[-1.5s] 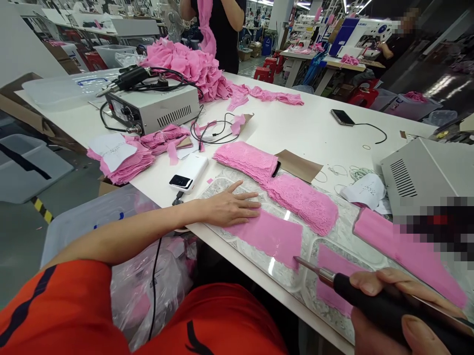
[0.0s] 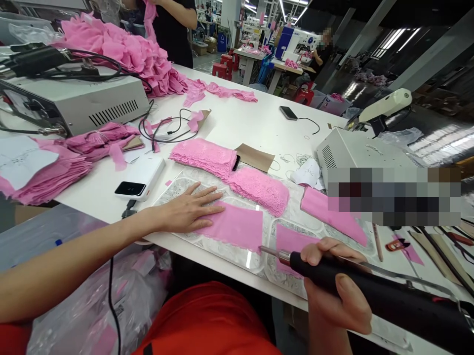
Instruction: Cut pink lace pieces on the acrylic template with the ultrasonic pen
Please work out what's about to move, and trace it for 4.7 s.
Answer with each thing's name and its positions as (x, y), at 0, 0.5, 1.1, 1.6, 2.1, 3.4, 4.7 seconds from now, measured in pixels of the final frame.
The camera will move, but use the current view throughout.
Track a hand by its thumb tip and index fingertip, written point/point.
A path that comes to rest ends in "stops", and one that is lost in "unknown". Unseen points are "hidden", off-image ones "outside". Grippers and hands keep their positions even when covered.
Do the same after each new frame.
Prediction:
black ultrasonic pen: (379, 296) (322, 268) (262, 252) (243, 245) (239, 243) (327, 232) (347, 226)
left hand: (210, 222)/(224, 210) (188, 221)/(207, 215) (166, 227)/(198, 227) (168, 226)/(198, 226) (171, 226)/(198, 227) (194, 220)/(211, 218) (232, 233)/(242, 222)
right hand: (337, 274)/(332, 255) (319, 269)/(316, 250) (241, 242)/(240, 227) (224, 235)/(222, 219) (219, 233)/(217, 218) (295, 215)/(296, 205) (313, 209)/(317, 205)

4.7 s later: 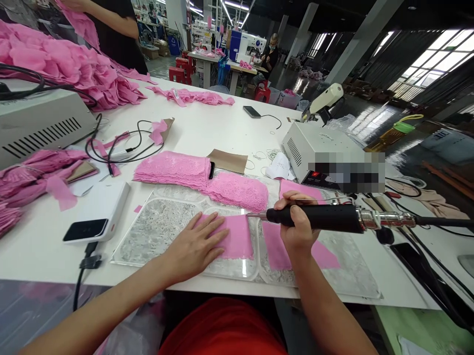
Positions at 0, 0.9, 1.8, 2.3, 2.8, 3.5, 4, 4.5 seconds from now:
black ultrasonic pen: (322, 217) (277, 212) (256, 205) (254, 205) (250, 209) (246, 211) (238, 217) (230, 227)
left hand: (222, 247)/(229, 232) (199, 251)/(206, 234) (200, 251)/(205, 235) (197, 253)/(203, 236) (169, 277)/(183, 259) (171, 277)/(183, 259) (165, 285)/(178, 267) (160, 289)/(172, 271)
right hand: (292, 207)/(294, 202) (251, 205)/(251, 197) (231, 200)/(232, 194) (230, 200)/(232, 197) (225, 206)/(227, 201) (221, 208)/(223, 206) (214, 217)/(215, 213) (204, 225)/(205, 220)

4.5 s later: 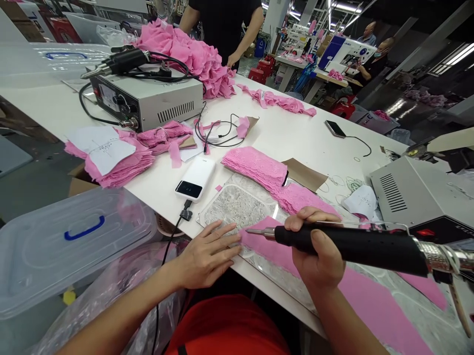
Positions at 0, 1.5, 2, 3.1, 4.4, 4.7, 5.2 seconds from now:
black ultrasonic pen: (354, 247) outside (448, 268) (404, 246) outside outside outside
left hand: (229, 259)/(243, 250) (321, 306)/(325, 287) (317, 310)/(323, 289) (319, 314)/(323, 290) (317, 310)/(325, 296) stops
right hand: (313, 229)/(312, 224) (421, 254)/(422, 249) (393, 243)/(395, 239) (357, 226)/(360, 224) (430, 270)/(429, 263) (433, 271)/(432, 264) (435, 271)/(433, 264)

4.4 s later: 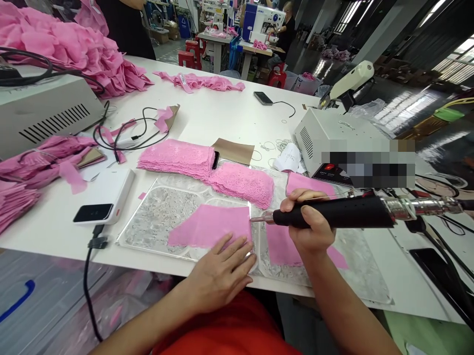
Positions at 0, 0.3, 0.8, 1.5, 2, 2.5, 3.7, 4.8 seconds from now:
black ultrasonic pen: (339, 213) (341, 213) (343, 213) (341, 212) (354, 217) (348, 218) (354, 221) (374, 206)
left hand: (250, 277)/(257, 260) (250, 276)/(257, 260) (250, 274)/(258, 258) (250, 275)/(258, 259) (250, 275)/(259, 259) (250, 276)/(259, 260) (266, 274)/(270, 258) (284, 255)/(282, 237)
right hand: (303, 208)/(302, 202) (305, 208)/(303, 203) (305, 208)/(304, 202) (305, 207)/(303, 203) (314, 213)/(311, 208) (309, 216)/(306, 211) (316, 216)/(312, 211) (334, 201)/(333, 196)

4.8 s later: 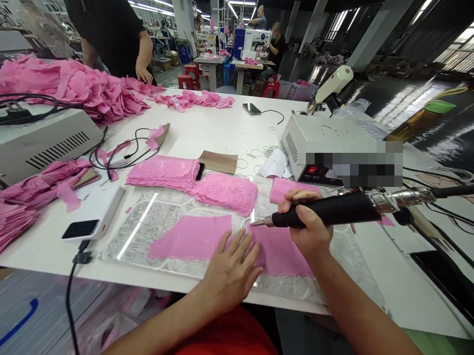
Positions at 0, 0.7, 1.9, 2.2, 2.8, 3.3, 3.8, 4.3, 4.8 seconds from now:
black ultrasonic pen: (332, 210) (326, 208) (332, 220) (332, 219) (336, 228) (380, 222) (360, 220) (386, 221) (392, 223)
left hand: (261, 265)/(261, 246) (262, 266)/(261, 246) (253, 290)/(259, 269) (253, 289)/(259, 270) (255, 291)/(260, 270) (255, 262)/(261, 247) (256, 259)/(261, 242) stops
right hand: (296, 207)/(296, 202) (292, 206)/(292, 201) (296, 220)/(294, 214) (297, 220)/(295, 215) (298, 230)/(294, 226) (338, 215)/(337, 209) (322, 215)/(321, 208) (339, 216)/(338, 210) (346, 215)/(345, 211)

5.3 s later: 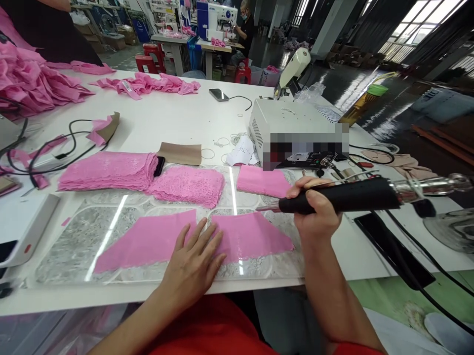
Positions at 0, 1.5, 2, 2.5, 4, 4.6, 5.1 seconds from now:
black ultrasonic pen: (345, 197) (364, 208) (362, 206) (393, 222) (453, 258) (428, 290) (387, 319)
pink lace piece: (250, 237) (250, 237) (250, 237) (250, 237) (250, 237) (242, 223) (209, 223)
left hand: (219, 251)/(224, 233) (219, 251)/(225, 233) (219, 251)/(224, 233) (220, 251)/(224, 233) (222, 261)/(233, 251) (290, 246)/(293, 243) (183, 203)/(179, 209)
right hand: (305, 194)/(306, 191) (323, 205)/(324, 200) (319, 201)/(320, 199) (340, 214)/(339, 210) (374, 233)/(373, 226) (383, 249)/(380, 242) (233, 276)/(235, 265)

